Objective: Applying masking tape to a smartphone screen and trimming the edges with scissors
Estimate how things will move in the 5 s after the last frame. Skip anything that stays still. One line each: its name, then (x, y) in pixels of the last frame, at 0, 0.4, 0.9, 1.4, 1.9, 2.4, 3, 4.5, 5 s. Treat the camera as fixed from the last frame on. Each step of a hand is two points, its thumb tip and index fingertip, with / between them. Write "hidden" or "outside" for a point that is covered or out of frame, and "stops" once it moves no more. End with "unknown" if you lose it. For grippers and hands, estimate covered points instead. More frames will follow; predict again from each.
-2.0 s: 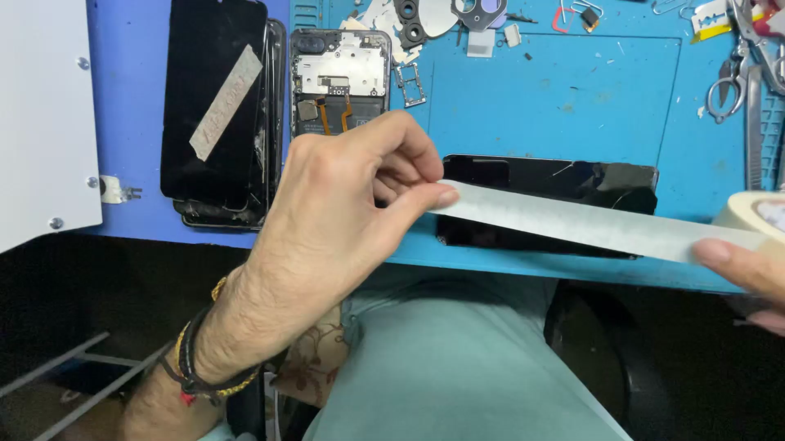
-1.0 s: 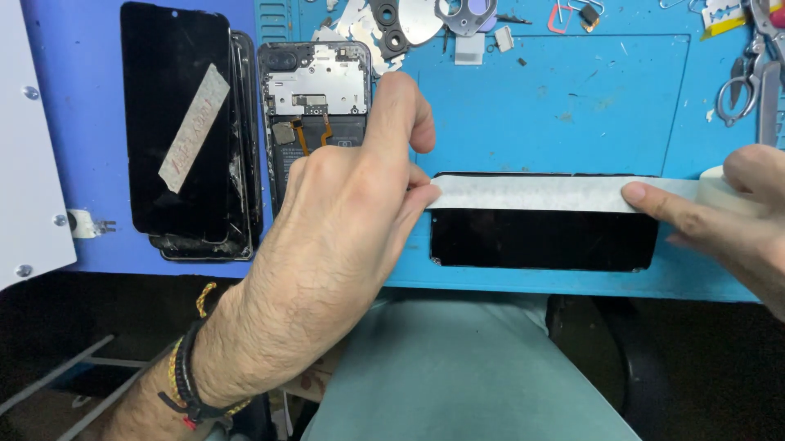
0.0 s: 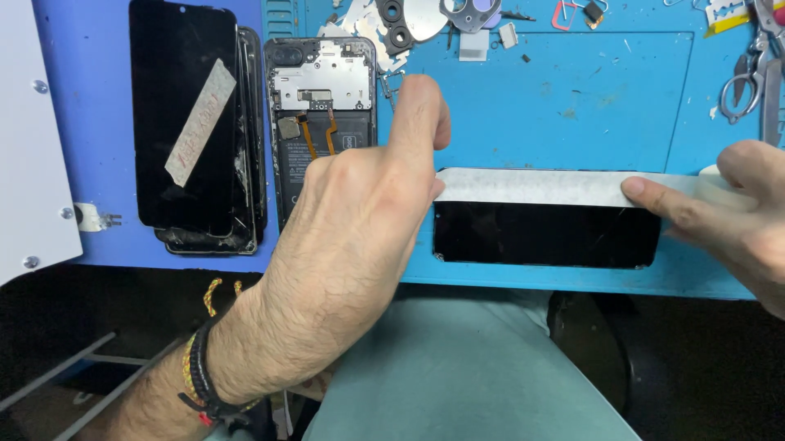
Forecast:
roll of cream masking tape: (729, 191) (726, 191) (718, 188) (702, 180) (689, 181) hidden hidden outside outside
left hand: (417, 181)/(431, 149) (415, 183)/(435, 155) (378, 201)/(442, 151) (378, 206)/(445, 167) (519, 324)/(468, 177) (611, 335)/(588, 185) (665, 367)/(627, 192) (677, 340)/(709, 202) (694, 347)/(706, 206)
right hand: (684, 209)/(637, 159) (679, 210)/(633, 159) (671, 208)/(627, 162) (701, 229)/(628, 160) (685, 207)/(624, 155) (680, 215)/(627, 162) (675, 215)/(634, 166) (699, 208)/(709, 210) (730, 180)/(745, 182)

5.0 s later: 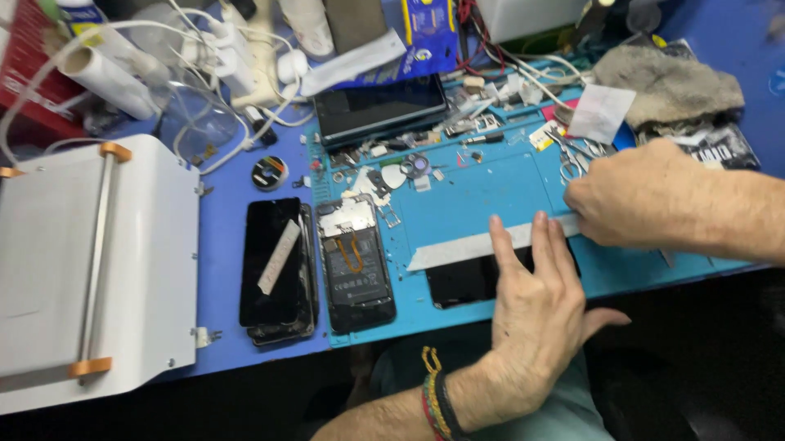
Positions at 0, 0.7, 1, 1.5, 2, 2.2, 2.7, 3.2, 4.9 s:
roll of cream masking tape: (699, 183) (722, 183) (670, 189) (686, 246) (615, 301) (611, 285) (611, 293) (650, 240) (635, 241)
left hand: (623, 317)/(554, 220) (572, 223)/(567, 220) (552, 218)/(565, 226) (563, 225)/(569, 198) (588, 311)/(562, 298) (554, 303)/(545, 306) (461, 304)/(451, 322) (420, 271)/(417, 287) (423, 271)/(414, 292)
right hand: (580, 211)/(597, 212) (584, 219)/(620, 220) (612, 218)/(617, 239) (620, 271)/(603, 248) (595, 330)/(575, 269) (566, 337)/(544, 271) (575, 301)/(552, 243) (597, 271)/(597, 225) (593, 254)/(648, 244)

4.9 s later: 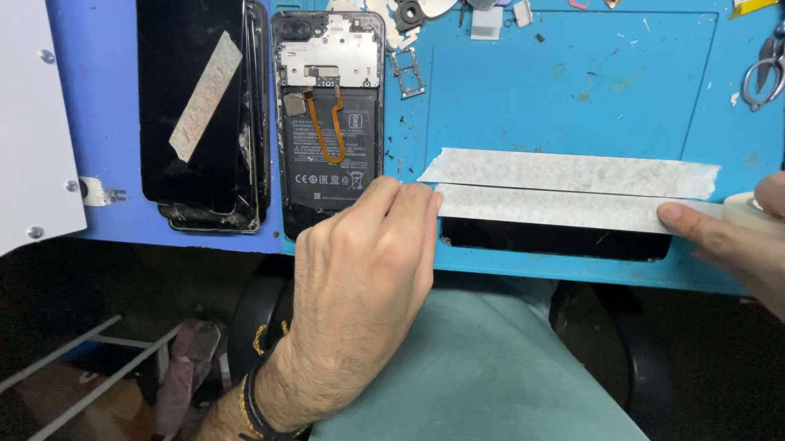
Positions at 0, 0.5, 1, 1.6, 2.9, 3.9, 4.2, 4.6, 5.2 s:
roll of cream masking tape: (752, 216) (751, 216) (746, 216) (740, 215) outside outside outside outside hidden
left hand: (434, 197)/(411, 229) (434, 197)/(410, 229) (432, 198)/(411, 225) (435, 196)/(407, 233) (627, 408)/(617, 254) (559, 383)/(513, 238) (698, 408)/(707, 249) (593, 346)/(559, 208) (689, 343)/(725, 210)

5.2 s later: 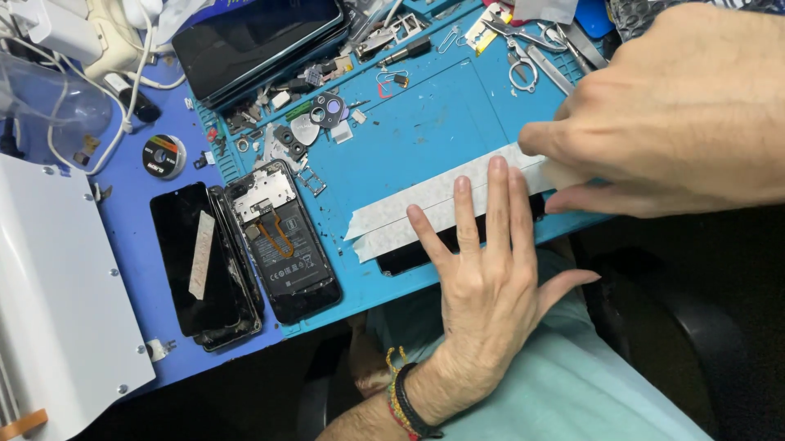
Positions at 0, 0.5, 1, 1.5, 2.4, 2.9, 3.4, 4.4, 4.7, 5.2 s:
roll of cream masking tape: hidden hidden hidden hidden (647, 142) (690, 224) (585, 287) (603, 267) (588, 210) (566, 207)
left hand: (598, 273)/(513, 171) (589, 262)/(522, 157) (599, 261)/(512, 168) (531, 176)/(522, 172) (524, 179)/(520, 187) (538, 177)/(527, 127) (525, 338)/(515, 320) (386, 319)/(376, 347) (357, 288)/(352, 316) (364, 276)/(352, 317)
right hand: (556, 192)/(588, 143) (579, 140)/(625, 154) (562, 144)/(631, 164) (567, 164)/(606, 172) (567, 168)/(582, 189) (640, 250)/(620, 227) (567, 331)/(516, 286) (588, 313)/(506, 283) (552, 256)/(484, 232) (514, 239)/(451, 215)

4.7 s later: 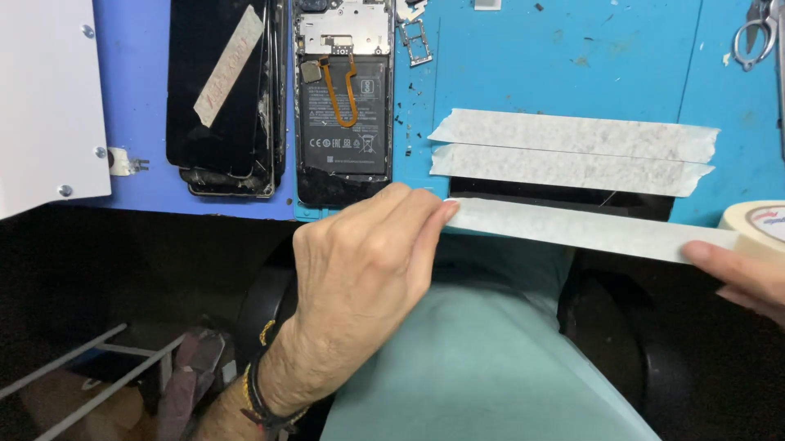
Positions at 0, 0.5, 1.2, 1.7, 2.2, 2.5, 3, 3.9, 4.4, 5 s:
roll of cream masking tape: (759, 233) (754, 219) (734, 218) (732, 218) (729, 218) (727, 218) (725, 219) (719, 218) (711, 216) hidden
left hand: (444, 198)/(421, 229) (441, 187)/(409, 229) (435, 190)/(403, 229) (433, 189)/(401, 232) (433, 190)/(402, 231) (434, 191)/(402, 232) (432, 189)/(401, 233) (429, 191)/(400, 230) (398, 194)/(404, 233) (438, 195)/(412, 244)
right hand: (653, 260)/(600, 202) (632, 224)/(582, 165) (695, 254)/(652, 203) (693, 245)/(654, 200) (686, 244)/(647, 199) (685, 245)/(646, 197) (682, 246)/(646, 202) (677, 244)/(642, 204) (679, 243)/(639, 195) (658, 228)/(645, 200)

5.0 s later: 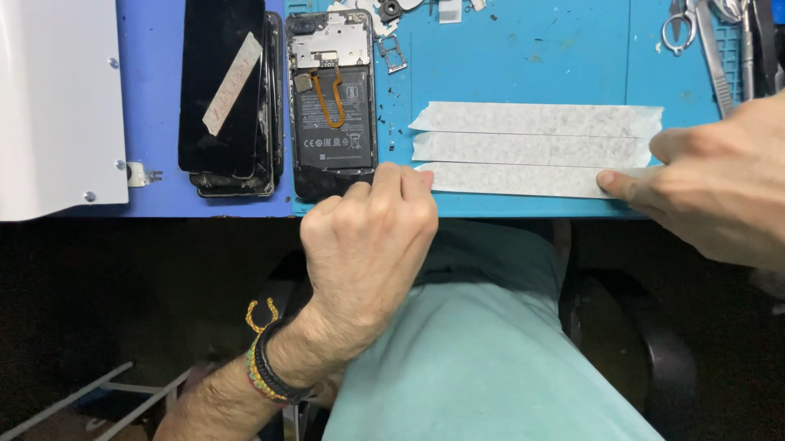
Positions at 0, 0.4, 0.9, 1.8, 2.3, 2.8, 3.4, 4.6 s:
left hand: (424, 168)/(402, 211) (489, 234)/(464, 175) (546, 293)/(521, 163) (639, 310)/(625, 160) (543, 282)/(523, 153) (649, 296)/(644, 162) (648, 287)/(669, 142) (685, 221)/(667, 135)
right hand: (634, 195)/(620, 173) (628, 193)/(658, 186) (654, 189)/(620, 183) (669, 181)/(700, 208) (681, 173)/(697, 208) (670, 220)/(700, 192) (742, 175)/outside (750, 153)/(761, 185)

